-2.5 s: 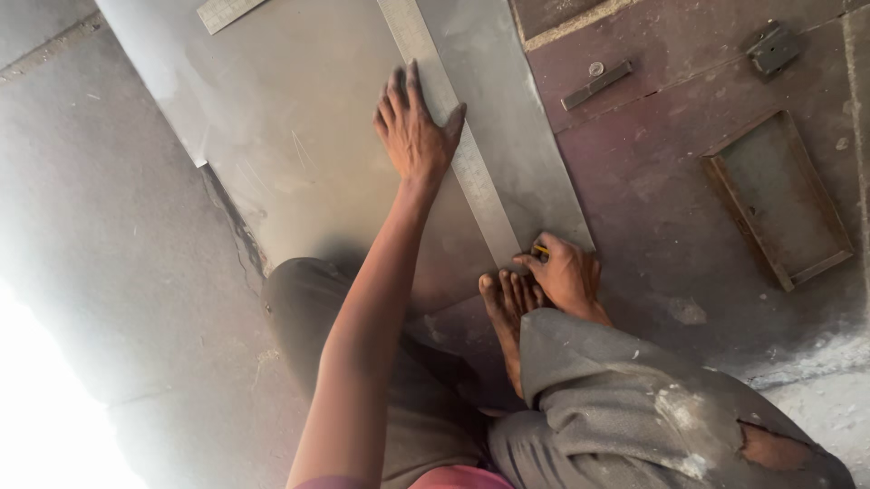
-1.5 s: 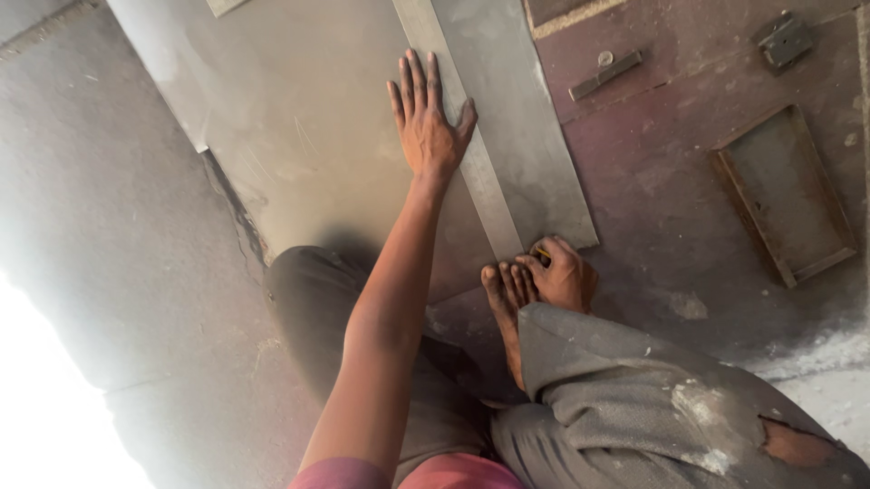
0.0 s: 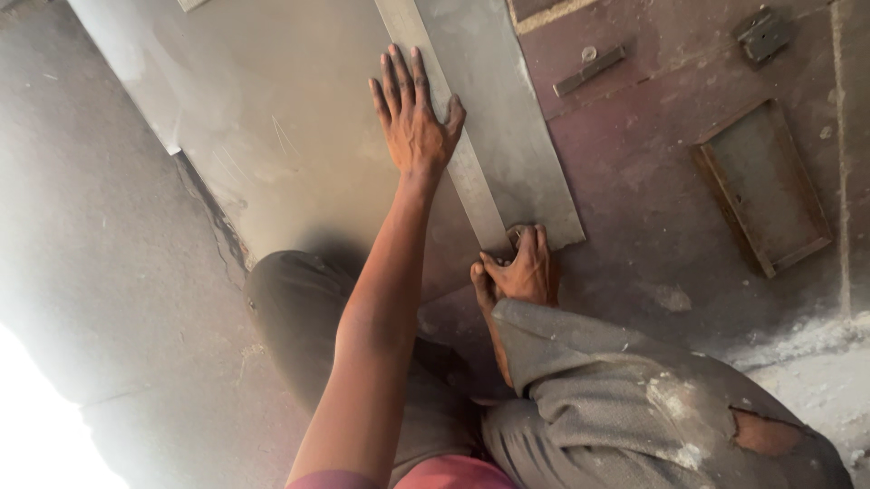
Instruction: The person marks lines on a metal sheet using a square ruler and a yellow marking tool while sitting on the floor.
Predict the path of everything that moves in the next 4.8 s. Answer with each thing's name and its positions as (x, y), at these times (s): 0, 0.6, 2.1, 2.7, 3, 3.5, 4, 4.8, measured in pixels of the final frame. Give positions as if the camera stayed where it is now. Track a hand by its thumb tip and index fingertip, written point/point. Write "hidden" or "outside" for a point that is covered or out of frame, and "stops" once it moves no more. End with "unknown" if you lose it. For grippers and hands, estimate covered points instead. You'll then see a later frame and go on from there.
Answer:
L-shaped steel square ruler: (431, 79) (434, 77) (434, 25) (442, 9) (448, 9) (431, 64) (442, 50) (440, 49)
large grey metal sheet: (333, 106) (333, 106) (333, 106) (333, 106) (333, 106) (322, 114) (311, 133) (332, 106)
yellow marking tool: (517, 235) (516, 232) (547, 122) outside (468, 58) (502, 212) (526, 173) (526, 179)
left hand: (453, 99)/(410, 48) (455, 95)/(412, 44) (454, 65)/(423, 13) (468, 60)/outside (474, 52)/outside (289, 193)/(257, 199) (290, 233)/(282, 239) (309, 222)/(315, 227)
right hand: (482, 256)/(516, 233) (490, 248)/(513, 229) (560, 136)/(561, 123) outside (554, 270)/(547, 237) (475, 234)/(502, 193) (502, 205)/(536, 166) (505, 215)/(537, 175)

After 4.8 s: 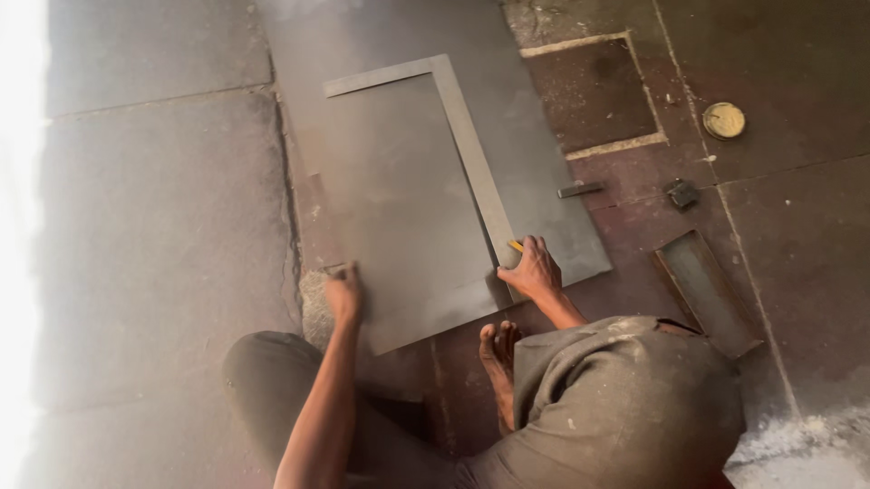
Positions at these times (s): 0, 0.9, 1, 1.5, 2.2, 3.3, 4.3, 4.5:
L-shaped steel square ruler: (473, 160) (425, 186) (426, 191) (433, 191) (434, 198) (430, 188) stops
large grey metal sheet: (428, 143) (477, 158) stops
yellow marking tool: (517, 246) (494, 289) (496, 293) (496, 303) (499, 307) (497, 180) (495, 221) (452, 162)
left hand: (353, 265)/(351, 277) (451, 223)/(419, 187) (456, 222)/(422, 188) (447, 210)/(418, 178) (449, 212)/(421, 181) (448, 207)/(421, 176) stops
right hand: (501, 269)/(524, 246) (475, 305)/(493, 291) (477, 308)/(496, 294) (474, 313)/(499, 305) (478, 317)/(502, 310) (500, 187)/(500, 181) (501, 235)/(492, 214) (455, 167)/(447, 152)

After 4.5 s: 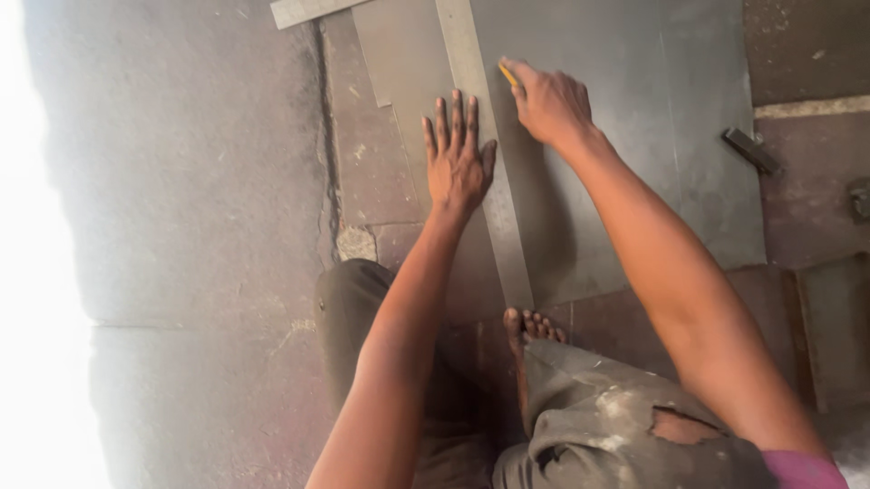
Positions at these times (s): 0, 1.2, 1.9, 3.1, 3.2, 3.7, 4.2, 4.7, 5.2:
L-shaped steel square ruler: (478, 120) (485, 132) (468, 126) (467, 135) stops
large grey metal sheet: (578, 109) (566, 163) (611, 131) stops
yellow marking tool: (510, 76) (535, 280) (544, 274) (551, 292) (550, 289) (553, 290) (549, 289) (550, 291) (577, 260)
left hand: (493, 140)/(470, 93) (454, 241)/(440, 242) (509, 169)/(471, 125) (494, 167)/(462, 122) stops
right hand: (514, 86)/(505, 57) (514, 316)/(543, 270) (531, 299)/(550, 263) (529, 302)/(552, 286) (529, 302)/(553, 288) (528, 306)/(552, 290) (528, 306)/(550, 290) (532, 303)/(550, 292) (569, 268)/(578, 249)

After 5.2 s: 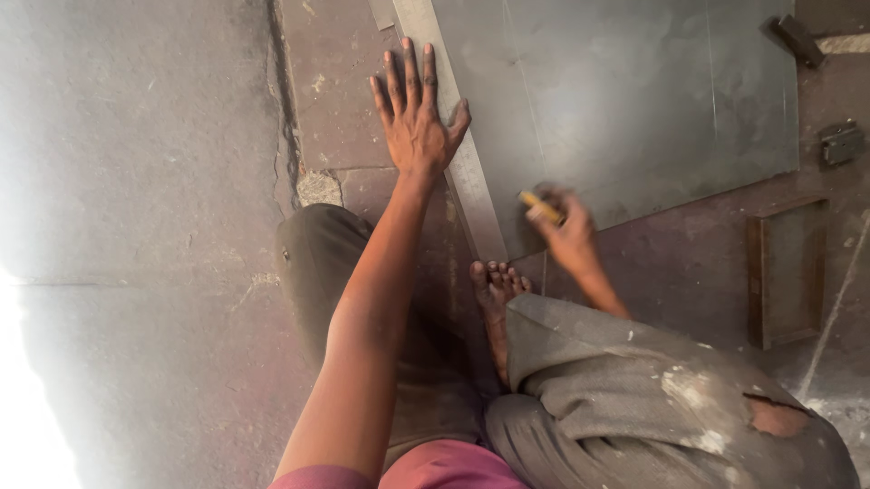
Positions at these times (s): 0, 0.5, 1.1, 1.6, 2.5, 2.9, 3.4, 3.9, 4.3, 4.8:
L-shaped steel square ruler: (436, 68) (430, 64) (426, 58) (425, 62) (409, 67) (402, 74) (415, 75) stops
yellow marking tool: (541, 206) outside hidden hidden (479, 229) (473, 234) (483, 236) stops
left hand: (462, 103)/(426, 48) (459, 102)/(424, 41) (446, 90)/(420, 37) (441, 96)/(415, 44) (441, 104)/(393, 55) (424, 106)/(391, 56) (438, 100)/(399, 47) stops
right hand: (533, 214)/(543, 195) (505, 5)/outside (494, 152)/(477, 126) (497, 164)/(481, 137) (455, 259)/(486, 225) (454, 263)/(485, 230) (459, 265)/(492, 232) stops

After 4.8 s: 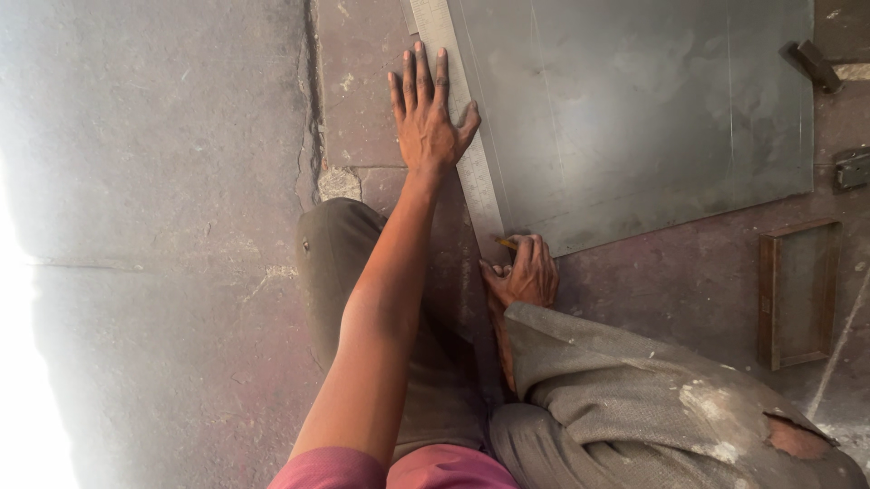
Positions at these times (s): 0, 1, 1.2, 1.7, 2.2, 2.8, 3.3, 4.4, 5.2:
L-shaped steel square ruler: (453, 79) (454, 79) (446, 70) (435, 54) (439, 54) (443, 67) (427, 65) (409, 58) (334, 167)
large grey metal sheet: (623, 87) (623, 87) (623, 87) (623, 87) (623, 87) (623, 87) (623, 87) outside (221, 84)
yellow marking tool: (508, 243) (509, 241) (519, 232) outside hidden hidden (593, 253) hidden hidden
left hand: (471, 105)/(439, 50) (472, 106)/(442, 51) (471, 103)/(438, 45) (458, 100)/(435, 44) (452, 94)/(434, 40) (457, 97)/(438, 44) (433, 116)/(410, 76) (453, 117)/(448, 118) (393, 174)/(397, 161)
right hand: (482, 264)/(517, 238) (483, 264)/(518, 239) (495, 243)/(521, 221) outside (505, 244)/(495, 217) (523, 256)/(512, 235) (600, 252)/(607, 232) (625, 211)/(621, 220) (571, 149)/(551, 143)

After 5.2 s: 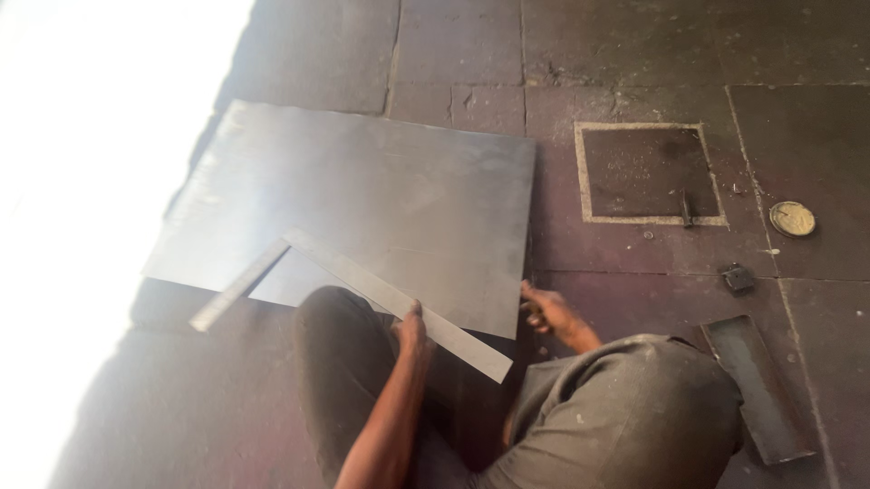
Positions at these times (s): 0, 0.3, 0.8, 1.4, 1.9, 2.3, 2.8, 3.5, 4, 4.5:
L-shaped steel square ruler: (381, 292) (397, 299) (384, 233) (474, 239) (480, 245) stops
large grey metal sheet: (360, 211) (364, 205) (407, 249) (413, 259) stops
yellow marking tool: hidden hidden hidden (621, 387) (585, 329) (591, 289) (580, 278) (578, 278) (576, 279) (566, 290)
left hand: (417, 300)/(420, 299) (436, 313)/(438, 322) (394, 252)/(400, 255) (449, 247)/(432, 232) (457, 245)/(451, 226) stops
right hand: (525, 286)/(517, 296) (519, 296)/(529, 292) (558, 366)/(573, 366) (621, 393)/(624, 380) (585, 330)/(583, 325) (587, 290)/(588, 282) (575, 279)/(579, 272) (563, 316)/(566, 315) (569, 280)/(574, 273) (560, 294)/(565, 292)

